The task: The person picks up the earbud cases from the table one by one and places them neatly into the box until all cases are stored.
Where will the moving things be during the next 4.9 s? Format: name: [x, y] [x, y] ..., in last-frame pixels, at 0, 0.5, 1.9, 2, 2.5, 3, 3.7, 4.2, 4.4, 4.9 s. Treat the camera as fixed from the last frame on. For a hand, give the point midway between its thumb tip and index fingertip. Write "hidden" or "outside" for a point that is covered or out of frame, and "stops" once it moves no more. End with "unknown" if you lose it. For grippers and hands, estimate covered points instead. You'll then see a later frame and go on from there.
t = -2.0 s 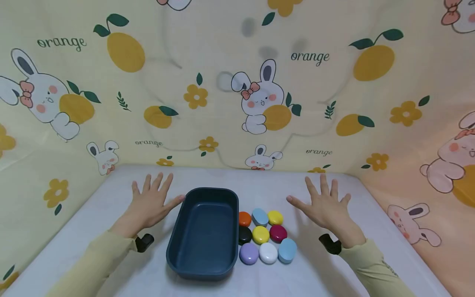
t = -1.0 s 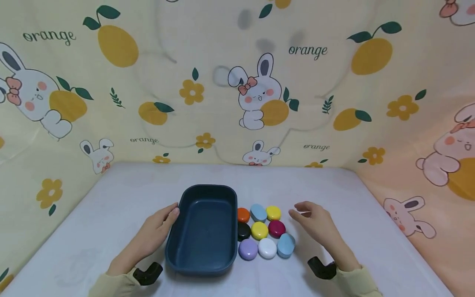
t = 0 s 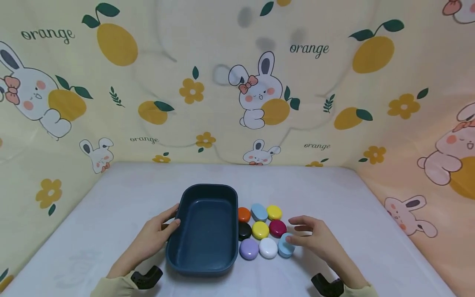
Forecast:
light blue oval earbud case: [286, 245] [286, 245] [288, 245] [288, 246] [289, 245] [288, 245] [288, 242] [289, 237] [290, 234] [292, 227]
right hand: [290, 229] [289, 237] [290, 242] [290, 243] [291, 243] [291, 243] [294, 243] [295, 239] [296, 236] [298, 228]

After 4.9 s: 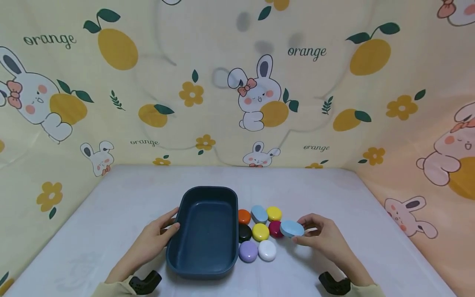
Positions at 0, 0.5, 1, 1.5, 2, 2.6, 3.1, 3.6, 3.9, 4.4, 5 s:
light blue oval earbud case: [292, 229] [288, 226] [275, 218] [246, 215] [201, 242] [192, 251] [189, 261] stops
right hand: [298, 229] [295, 226] [281, 219] [253, 218] [210, 243] [200, 252] [202, 246] [218, 223] [230, 214] [252, 207] [282, 213]

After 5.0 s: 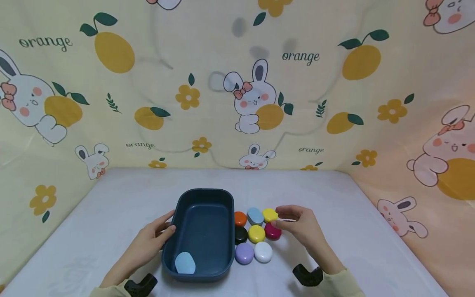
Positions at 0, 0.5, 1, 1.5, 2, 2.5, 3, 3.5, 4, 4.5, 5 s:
right hand: [278, 214] [277, 223] [277, 224] [277, 227] [276, 231] [276, 231] [277, 230] stops

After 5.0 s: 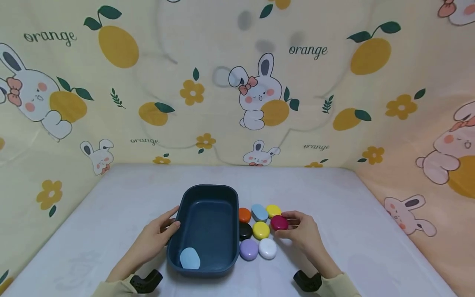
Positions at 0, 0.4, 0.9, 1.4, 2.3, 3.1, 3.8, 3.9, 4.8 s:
magenta round earbud case: [279, 224] [279, 224] [280, 220] [264, 212] [217, 241] [208, 253] [212, 262] stops
right hand: [282, 224] [282, 223] [283, 219] [267, 212] [220, 241] [212, 252] [216, 236] [217, 232] [242, 206]

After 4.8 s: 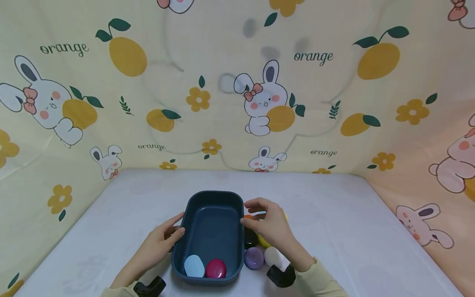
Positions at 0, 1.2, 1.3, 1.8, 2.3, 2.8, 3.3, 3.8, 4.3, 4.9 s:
right hand: [247, 213] [290, 205] [290, 206] [285, 214] [281, 217] [281, 219] [281, 219] [282, 218] [283, 217] [281, 210]

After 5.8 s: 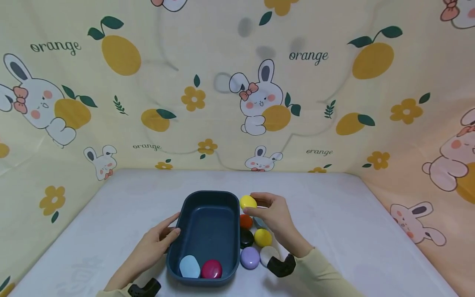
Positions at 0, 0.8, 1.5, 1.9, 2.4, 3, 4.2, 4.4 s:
yellow round earbud case: [248, 203] [212, 223] [201, 235] [196, 244] [196, 243] [196, 240] [194, 244] [190, 245]
right hand: [251, 202] [216, 221] [205, 232] [199, 241] stops

